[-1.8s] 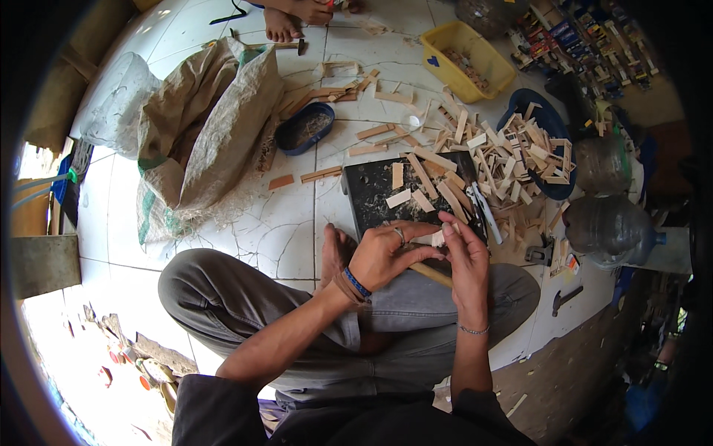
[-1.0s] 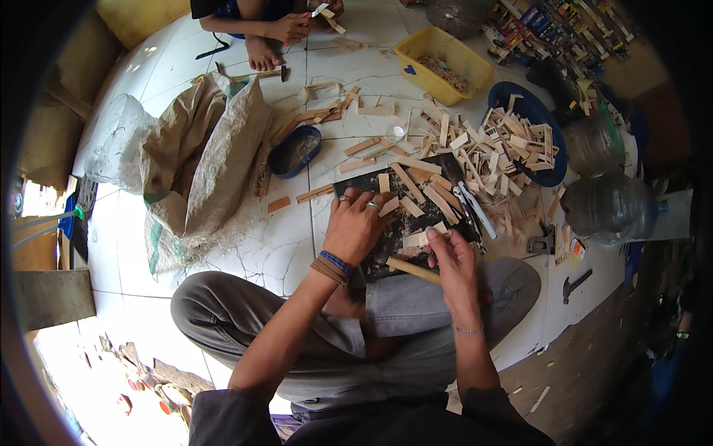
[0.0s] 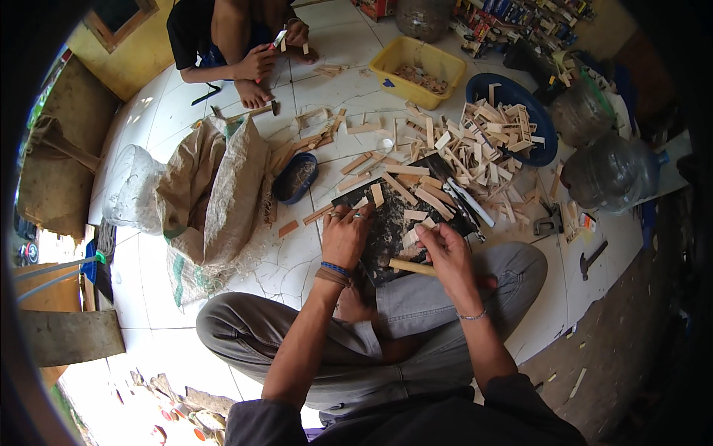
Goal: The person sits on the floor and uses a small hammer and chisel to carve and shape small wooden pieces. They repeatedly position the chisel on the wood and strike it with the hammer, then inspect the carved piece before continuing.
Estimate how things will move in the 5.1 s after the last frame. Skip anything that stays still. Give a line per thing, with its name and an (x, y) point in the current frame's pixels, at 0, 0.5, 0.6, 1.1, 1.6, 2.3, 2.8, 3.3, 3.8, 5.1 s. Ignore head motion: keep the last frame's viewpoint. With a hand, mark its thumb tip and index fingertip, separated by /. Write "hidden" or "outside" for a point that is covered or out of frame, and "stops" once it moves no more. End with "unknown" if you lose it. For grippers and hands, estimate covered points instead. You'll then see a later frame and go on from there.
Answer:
left hand: (368, 221)/(370, 208) (365, 223)/(376, 203) (363, 217)/(368, 200) (364, 211)/(358, 198) (380, 218)/(379, 210) (399, 220)/(401, 215) (412, 244)/(412, 238) (411, 250)/(413, 241) (404, 230)/(402, 216) (402, 236)/(407, 229)

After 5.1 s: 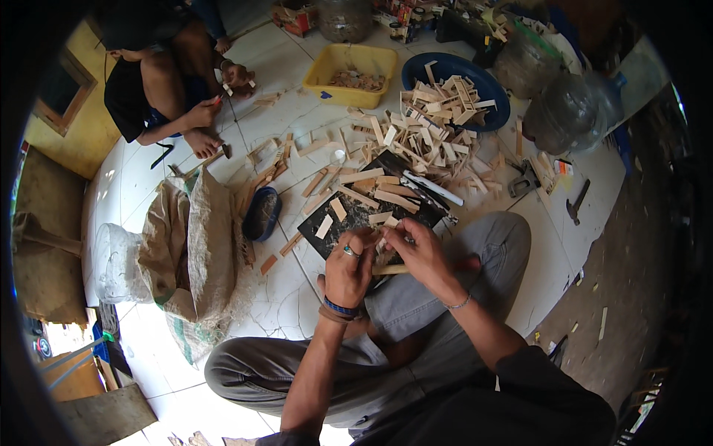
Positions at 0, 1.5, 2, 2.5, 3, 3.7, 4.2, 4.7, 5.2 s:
small hammer with wooden handle: (401, 269) (466, 261) (435, 246) (429, 248) (426, 254) (437, 232) (400, 208) stops
left hand: (371, 243)/(373, 236) (379, 242)/(361, 229) (381, 243)/(367, 231) (383, 241)/(368, 230) (382, 240)/(367, 229) (381, 241)/(368, 230) (383, 246)/(361, 228) (393, 249)/(380, 232) (395, 247)/(381, 232)
right hand: (384, 230)/(388, 235) (476, 279)/(469, 255) (457, 266)/(439, 234) (457, 268)/(439, 237) (452, 267)/(434, 236) (449, 251)/(446, 214) (390, 218)/(398, 229) (393, 217)/(399, 228) (398, 212)/(403, 225)

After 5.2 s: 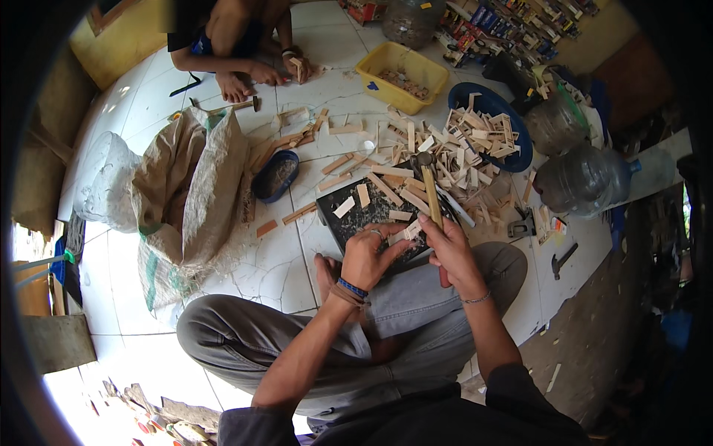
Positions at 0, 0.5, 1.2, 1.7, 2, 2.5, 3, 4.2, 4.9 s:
small hammer with wooden handle: (435, 207) (433, 208) (433, 208) (433, 207) (434, 207) (433, 208) (430, 209) (455, 250) (457, 225)
right hand: (422, 214)/(421, 228) (421, 214)/(420, 230) (420, 215)/(422, 231) (419, 215)/(420, 230) (420, 215)/(421, 232) (419, 217)/(421, 229) (416, 217)/(419, 225) (464, 274)/(462, 241) (453, 242)/(458, 214)

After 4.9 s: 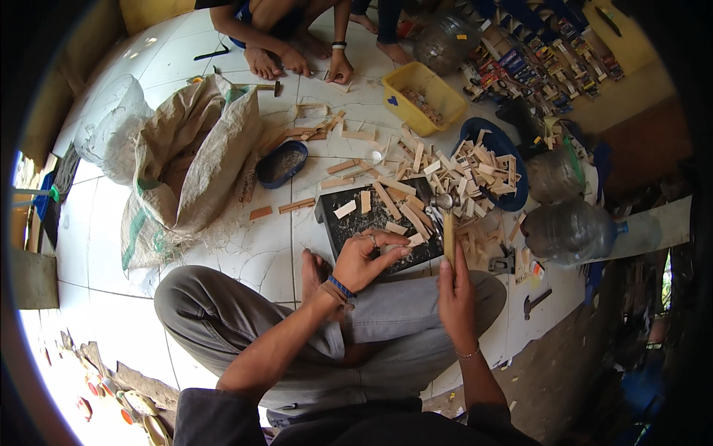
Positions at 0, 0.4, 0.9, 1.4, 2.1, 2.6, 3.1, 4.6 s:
small hammer with wooden handle: (449, 248) (440, 248) (446, 272) (447, 280) (463, 283) (455, 280) (444, 274) (445, 267)
small assembled wooden frame piece: (408, 243) (403, 242) (403, 244) (405, 243) (405, 242) (405, 243) (404, 245) (393, 241)
left hand: (405, 255)/(405, 243) (401, 255)/(400, 231) (400, 252)/(398, 230) (399, 252)/(394, 240) (399, 251)/(393, 237) (399, 252)/(391, 240) (398, 249)/(391, 238) (396, 248)/(389, 246)
right hand: (443, 262)/(451, 238) (433, 261)/(434, 245) (444, 296)/(454, 266) (444, 298)/(453, 269) (451, 297)/(462, 270) (446, 297)/(455, 268) (441, 295)/(450, 266) (440, 285)/(452, 257)

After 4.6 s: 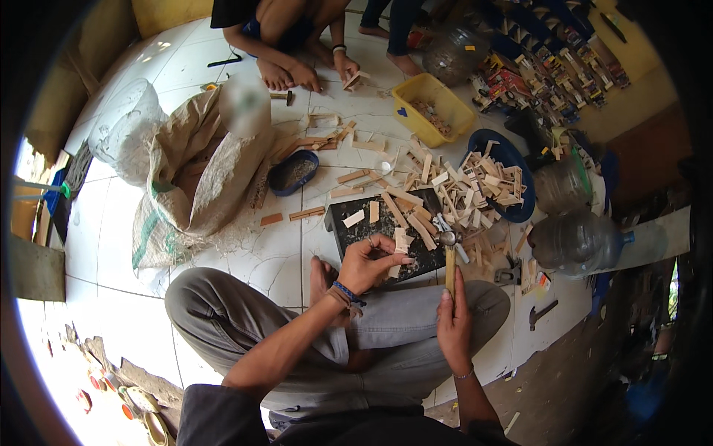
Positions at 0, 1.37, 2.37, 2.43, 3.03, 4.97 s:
small hammer with wooden handle: (450, 277) (422, 279) (432, 273) (431, 274) (428, 272) (423, 276)
small assembled wooden frame piece: (400, 250) (388, 231) (386, 253) (385, 253) (392, 251) (392, 251)
left hand: (403, 257)/(396, 255) (384, 242)/(382, 234) (369, 261)/(377, 256) (367, 262)/(375, 257) (476, 390)/(489, 373) (586, 425)/(589, 421)
right hand: (445, 294)/(457, 267) (416, 294)/(421, 278) (427, 286)/(423, 274) (427, 286)/(422, 275) (423, 288)/(419, 276) (418, 293)/(421, 279)

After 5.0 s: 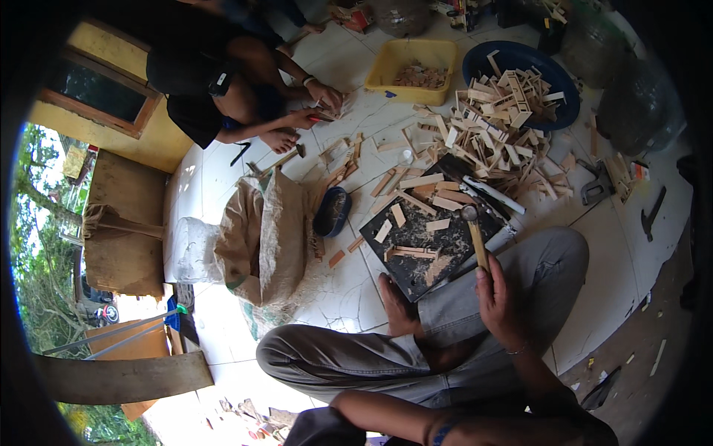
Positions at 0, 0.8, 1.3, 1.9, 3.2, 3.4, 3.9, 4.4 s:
small hammer with wooden handle: (480, 252) (515, 250) (518, 249) (498, 253) (474, 246) (452, 254) (469, 310) (486, 303)
small assembled wooden frame piece: (411, 253) (421, 256) (378, 199) (490, 67) (604, 144) (604, 144) hidden hidden
right hand: (479, 274)/(481, 254) (506, 268)/(506, 246) (508, 266)/(506, 245) (490, 269)/(490, 250) (468, 270)/(483, 248) (452, 274)/(460, 246) (484, 328)/(484, 308) (500, 322)/(510, 303)

